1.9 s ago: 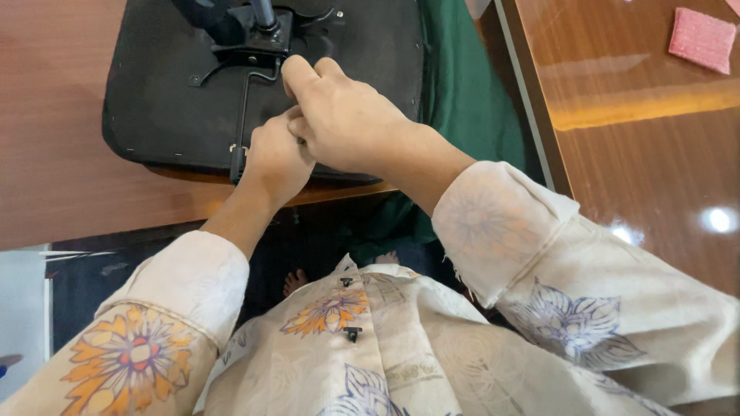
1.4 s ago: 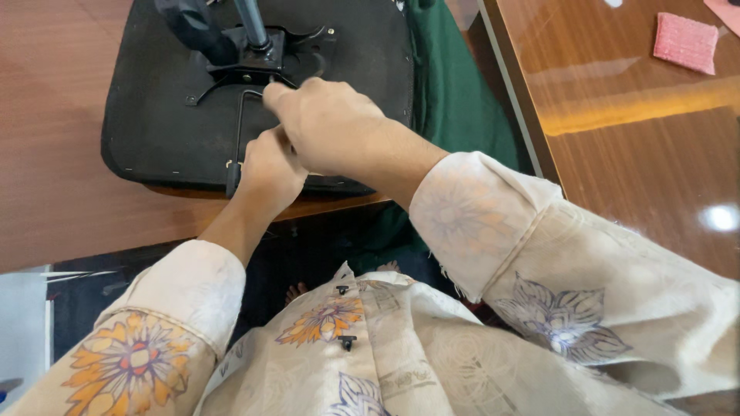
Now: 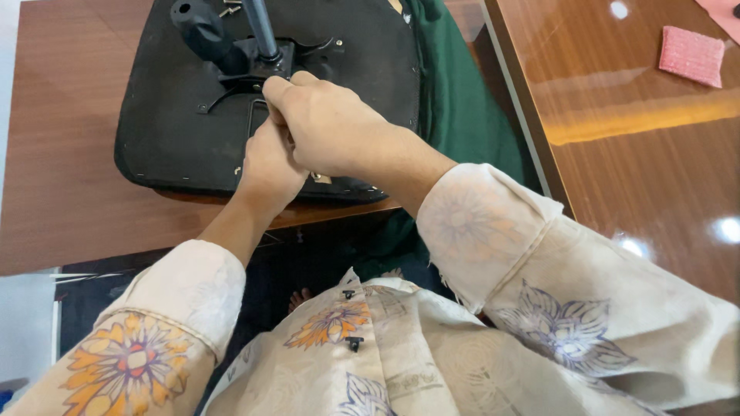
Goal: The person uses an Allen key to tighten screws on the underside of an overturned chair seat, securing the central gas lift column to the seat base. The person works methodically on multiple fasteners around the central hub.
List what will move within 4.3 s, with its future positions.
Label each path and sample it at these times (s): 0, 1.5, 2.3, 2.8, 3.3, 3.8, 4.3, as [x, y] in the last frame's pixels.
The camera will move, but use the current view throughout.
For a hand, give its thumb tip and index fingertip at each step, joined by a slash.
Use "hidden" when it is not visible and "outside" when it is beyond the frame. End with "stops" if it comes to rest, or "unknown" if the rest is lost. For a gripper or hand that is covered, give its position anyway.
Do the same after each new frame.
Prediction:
black-handled screwdriver: hidden [271, 131] hidden hidden [264, 113] [262, 111] [267, 106]
left hand: [317, 141]/[300, 122] [349, 311]/[345, 310] [302, 290]/[315, 275] [351, 291]/[353, 295] [350, 311]/[350, 306] [346, 301]/[350, 301] [345, 304]/[347, 301]
right hand: [298, 140]/[289, 120] [281, 143]/[265, 134] [253, 122]/[267, 92] [263, 122]/[260, 112] [251, 131]/[259, 103] [253, 128]/[261, 103] [255, 115]/[264, 92]

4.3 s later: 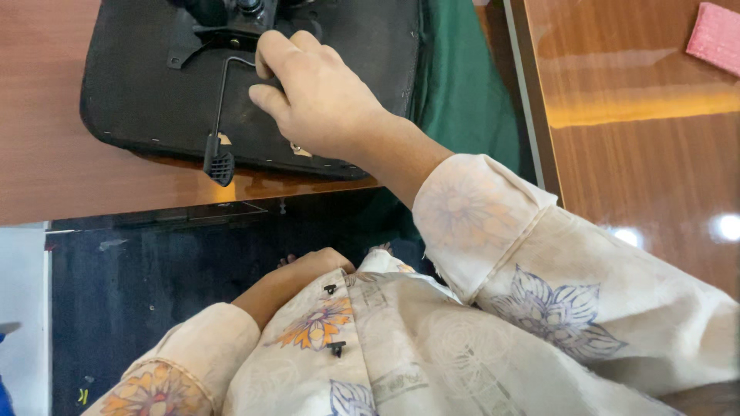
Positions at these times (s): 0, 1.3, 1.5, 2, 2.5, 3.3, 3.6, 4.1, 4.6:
left hand: [345, 286]/[347, 284] [315, 125]/[308, 108] [319, 133]/[309, 111] [316, 122]/[305, 103] [314, 123]/[303, 101] [310, 128]/[303, 120] [317, 124]/[307, 105] [320, 119]/[309, 105] [318, 126]/[311, 119]
right hand: [260, 93]/[269, 69] [306, 120]/[309, 89] [300, 113]/[303, 89] [291, 104]/[300, 87] [293, 104]/[304, 87] [291, 111]/[286, 95] [302, 103]/[304, 81] [303, 105]/[307, 84] [293, 98]/[308, 76]

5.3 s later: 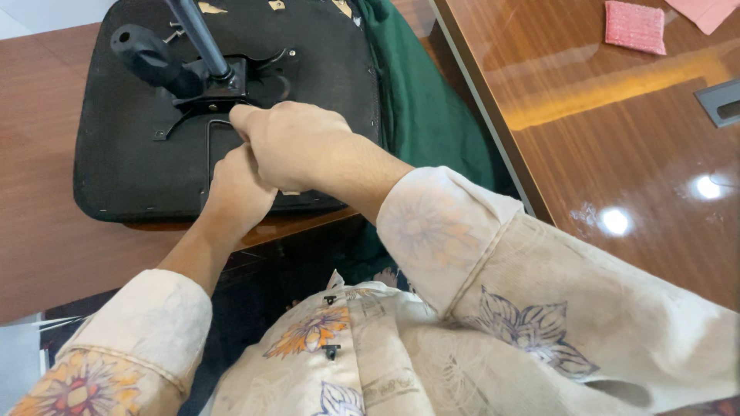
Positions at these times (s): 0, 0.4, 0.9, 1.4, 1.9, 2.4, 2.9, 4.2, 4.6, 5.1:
right hand: [266, 163]/[256, 142] [252, 152]/[259, 123] [254, 157]/[263, 126] [244, 144]/[281, 133] [250, 157]/[274, 137] [240, 163]/[260, 134] [249, 164]/[256, 144] [241, 148]/[277, 138] [258, 168]/[253, 147] [251, 176]/[246, 156]

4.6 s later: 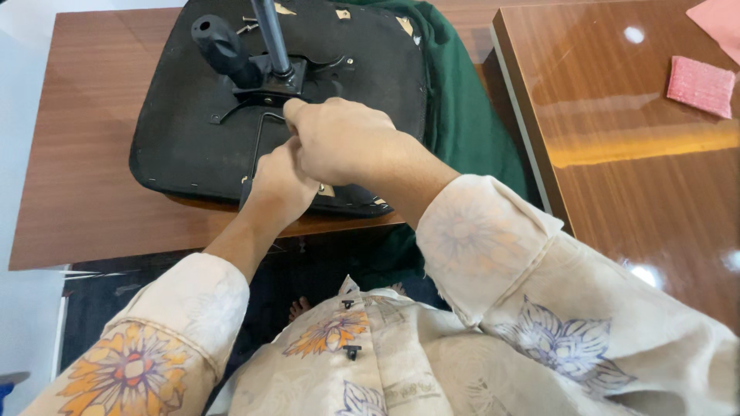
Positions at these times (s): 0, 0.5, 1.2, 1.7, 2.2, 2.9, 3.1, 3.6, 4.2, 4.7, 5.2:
left hand: [320, 162]/[313, 148] [317, 162]/[307, 152] [321, 157]/[311, 145] [324, 161]/[312, 133] [330, 156]/[320, 121] [324, 165]/[310, 148] [322, 156]/[312, 123] [327, 157]/[313, 130] [321, 157]/[311, 142] [327, 152]/[316, 133] [331, 162]/[315, 136]
right hand: [305, 155]/[301, 135] [297, 162]/[294, 142] [293, 152]/[301, 138] [291, 146]/[297, 130] [298, 163]/[295, 133] [287, 136]/[311, 119] [304, 144]/[309, 125] [300, 143]/[307, 118] [303, 152]/[300, 133] [298, 140]/[300, 125] [308, 138]/[312, 127]

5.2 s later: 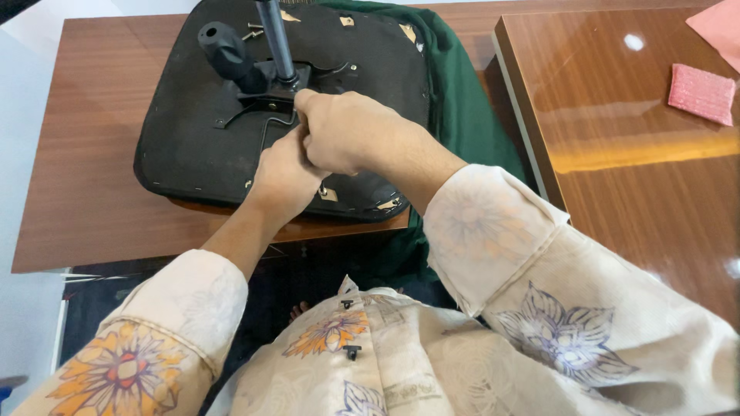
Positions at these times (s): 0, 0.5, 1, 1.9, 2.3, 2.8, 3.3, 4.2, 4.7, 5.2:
left hand: [335, 162]/[319, 137] [330, 158]/[316, 131] [333, 163]/[318, 140] [334, 164]/[320, 138] [334, 155]/[323, 129] [329, 163]/[315, 138] [328, 160]/[320, 144] [333, 168]/[316, 156] [325, 159]/[317, 156] [326, 156]/[315, 149]
right hand: [313, 138]/[316, 127] [306, 153]/[300, 132] [301, 137]/[318, 127] [300, 150]/[309, 124] [311, 154]/[309, 131] [309, 141]/[314, 122] [296, 129]/[323, 122] [305, 165]/[301, 147] [302, 155]/[302, 133] [301, 153]/[300, 134]

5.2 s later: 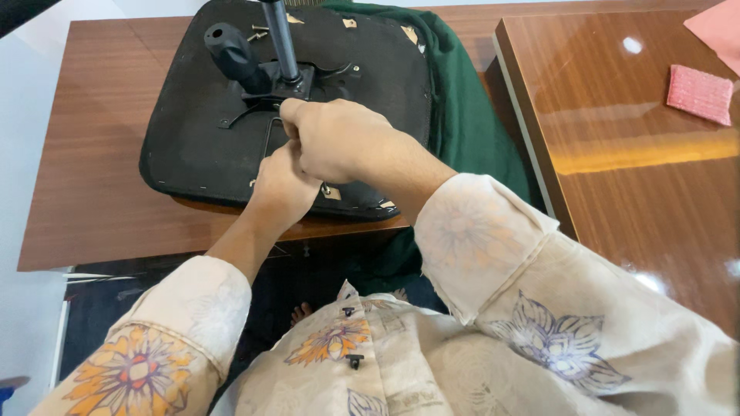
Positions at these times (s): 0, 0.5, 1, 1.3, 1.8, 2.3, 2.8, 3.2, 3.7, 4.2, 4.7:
black-handled screwdriver: hidden hidden [288, 159] [270, 159] [273, 151] [276, 142] [279, 132] [305, 125] [311, 136] [361, 141] [358, 152]
small silver screw: [318, 195] [318, 195] [318, 195] [318, 195] [318, 195] [318, 195] [318, 195] [282, 189] [273, 183] [312, 141] [350, 100]
left hand: [325, 158]/[314, 151] [324, 163]/[311, 157] [310, 164]/[295, 158] [300, 157]/[292, 137] [291, 160]/[276, 141] [289, 165]/[282, 154] [286, 179]/[268, 148] [292, 198]/[276, 167] [273, 192]/[267, 172] [286, 141]/[280, 133] [285, 177]/[280, 159]
right hand: [301, 155]/[300, 136] [283, 145]/[306, 129] [271, 137]/[283, 102] [263, 151]/[265, 105] [272, 167]/[254, 139] [272, 165]/[260, 147] [305, 128]/[274, 113] [334, 113]/[306, 102] [324, 130]/[306, 112] [377, 137]/[366, 120] [374, 149]/[367, 134]

